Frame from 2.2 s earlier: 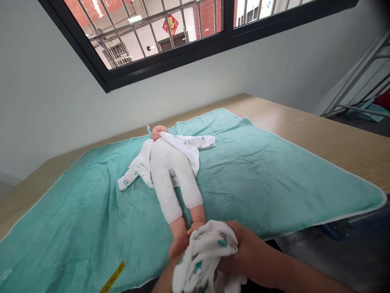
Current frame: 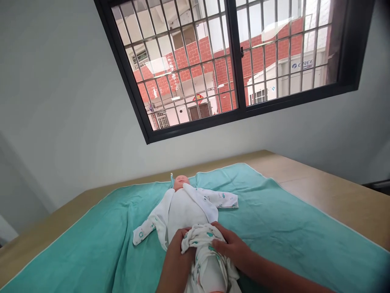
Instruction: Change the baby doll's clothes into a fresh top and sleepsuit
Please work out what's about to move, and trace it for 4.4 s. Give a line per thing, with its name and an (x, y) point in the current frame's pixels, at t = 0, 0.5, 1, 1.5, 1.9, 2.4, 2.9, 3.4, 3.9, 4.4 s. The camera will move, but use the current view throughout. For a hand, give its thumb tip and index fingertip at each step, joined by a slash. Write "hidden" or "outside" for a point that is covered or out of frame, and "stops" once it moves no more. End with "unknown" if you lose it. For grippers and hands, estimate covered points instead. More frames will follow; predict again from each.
white printed baby pants: (206, 251) (198, 277) (197, 290) outside outside outside outside outside outside outside
baby doll in white top: (188, 212) (184, 218) (180, 220) stops
left hand: (196, 240)/(197, 234) (187, 257)/(186, 266) (178, 269)/(178, 286) (186, 242)/(188, 248) (194, 281)/(194, 275) (179, 246)/(180, 257) (178, 237)/(181, 236) (187, 280)/(189, 265) (182, 264)/(187, 251) (178, 256)/(190, 251)
right hand: (211, 243)/(206, 238) (212, 257)/(197, 238) (193, 256)/(187, 253) (200, 262)/(188, 253) (189, 250)/(192, 245) (188, 279)/(183, 269) (185, 280)/(171, 265) (184, 263)/(174, 257) (183, 268)/(172, 257) outside

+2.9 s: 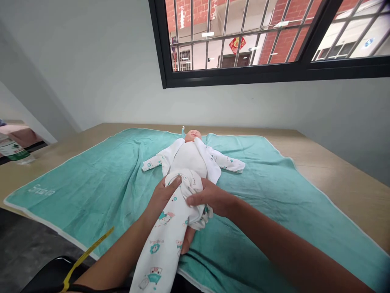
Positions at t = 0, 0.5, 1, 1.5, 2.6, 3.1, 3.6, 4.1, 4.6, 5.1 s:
white printed baby pants: (172, 224) (181, 224) (181, 219) (178, 226) (171, 222) (183, 217) (172, 228) (160, 239) (162, 231) (159, 235)
left hand: (185, 174)/(186, 176) (187, 205)/(189, 196) (185, 194)/(189, 187) (183, 187)/(192, 188) (172, 186)/(174, 192) (176, 188)/(180, 190) (171, 217)/(181, 210) (166, 235)/(150, 221) (159, 227)/(153, 222) (154, 227)/(152, 234)
right hand: (186, 204)/(175, 192) (187, 194)/(178, 188) (187, 197)/(176, 187) (189, 234)/(171, 211) (179, 222)/(169, 209) (184, 215)/(169, 199) (175, 214)/(170, 209) (165, 234)/(166, 227) (158, 228)/(161, 223) (166, 226)/(167, 221)

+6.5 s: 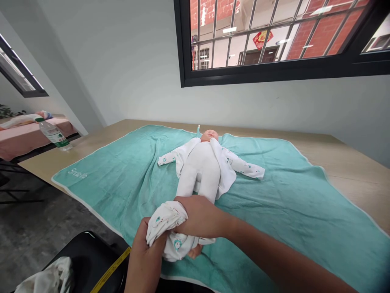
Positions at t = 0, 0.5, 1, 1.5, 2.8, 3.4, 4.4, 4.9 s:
white printed baby pants: (172, 230) (171, 236) (171, 236) (173, 239) (173, 222) (183, 216) (193, 215) (197, 205)
baby doll in white top: (202, 167) (202, 167) (202, 167) (202, 167) (203, 167) (203, 166) (205, 164) (209, 158)
left hand: (167, 221)/(165, 223) (167, 233)/(162, 232) (164, 235)/(164, 230) (169, 236)/(170, 229) (166, 220)/(170, 209) unknown
right hand: (171, 229)/(177, 219) (176, 236)/(175, 221) (180, 233)/(184, 229) (176, 237)/(182, 229) (173, 215)/(176, 207) (185, 205)/(182, 206) (188, 200)/(184, 186) (201, 177)/(201, 183)

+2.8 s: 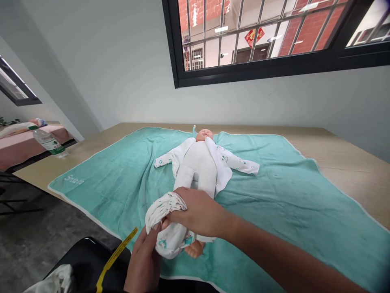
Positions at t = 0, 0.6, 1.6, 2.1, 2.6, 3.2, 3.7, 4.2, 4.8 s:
white printed baby pants: (169, 221) (179, 215) (189, 213) (193, 204) (200, 195) (200, 192) (198, 189) (196, 187) (195, 194)
baby doll in white top: (199, 166) (198, 165) (201, 163) (203, 157) stops
right hand: (168, 215)/(172, 207) (180, 205)/(178, 205) (183, 199)/(180, 185) (195, 176)/(196, 182) (208, 193)/(209, 185) (207, 179)/(208, 172) (217, 166)/(214, 164) (215, 162)/(216, 164) (211, 182)/(215, 175)

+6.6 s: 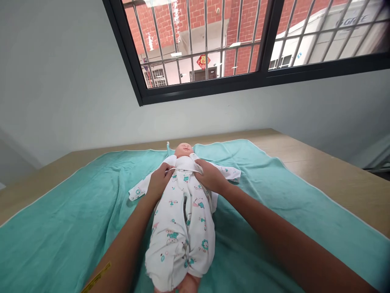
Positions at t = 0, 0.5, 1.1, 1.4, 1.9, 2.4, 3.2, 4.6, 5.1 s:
white printed baby pants: (183, 221) (182, 213) (181, 225) (181, 226) (183, 226) (184, 221) (187, 209) (186, 211) (189, 218)
left hand: (174, 170)/(172, 173) (176, 164)/(172, 168) (172, 180)/(166, 186) (169, 188)/(169, 189) (167, 199)/(173, 195) (173, 192)/(175, 187) (175, 184)/(169, 183) (170, 181)/(166, 186) (173, 185)/(162, 184)
right hand: (197, 172)/(194, 166) (199, 166)/(198, 168) (196, 170)/(195, 175) (193, 169)/(192, 171) (201, 177)/(200, 174) (206, 183)/(205, 180) (201, 173)/(206, 171) (201, 178)/(196, 171) (198, 180)/(195, 171)

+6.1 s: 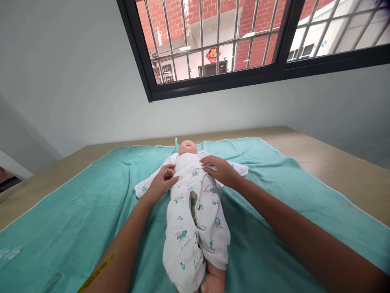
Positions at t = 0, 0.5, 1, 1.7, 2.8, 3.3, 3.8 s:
white printed baby pants: (194, 220) (195, 215) (195, 214) (195, 208) stops
left hand: (179, 176)/(175, 178) (176, 164)/(176, 165) (179, 164)/(178, 166) (178, 159)/(177, 161) stops
right hand: (205, 168)/(203, 166) (204, 159)/(203, 161) (200, 164)/(204, 165) (200, 156)/(204, 158) (197, 164)/(200, 164) (202, 165)/(205, 165) (203, 155)/(209, 158)

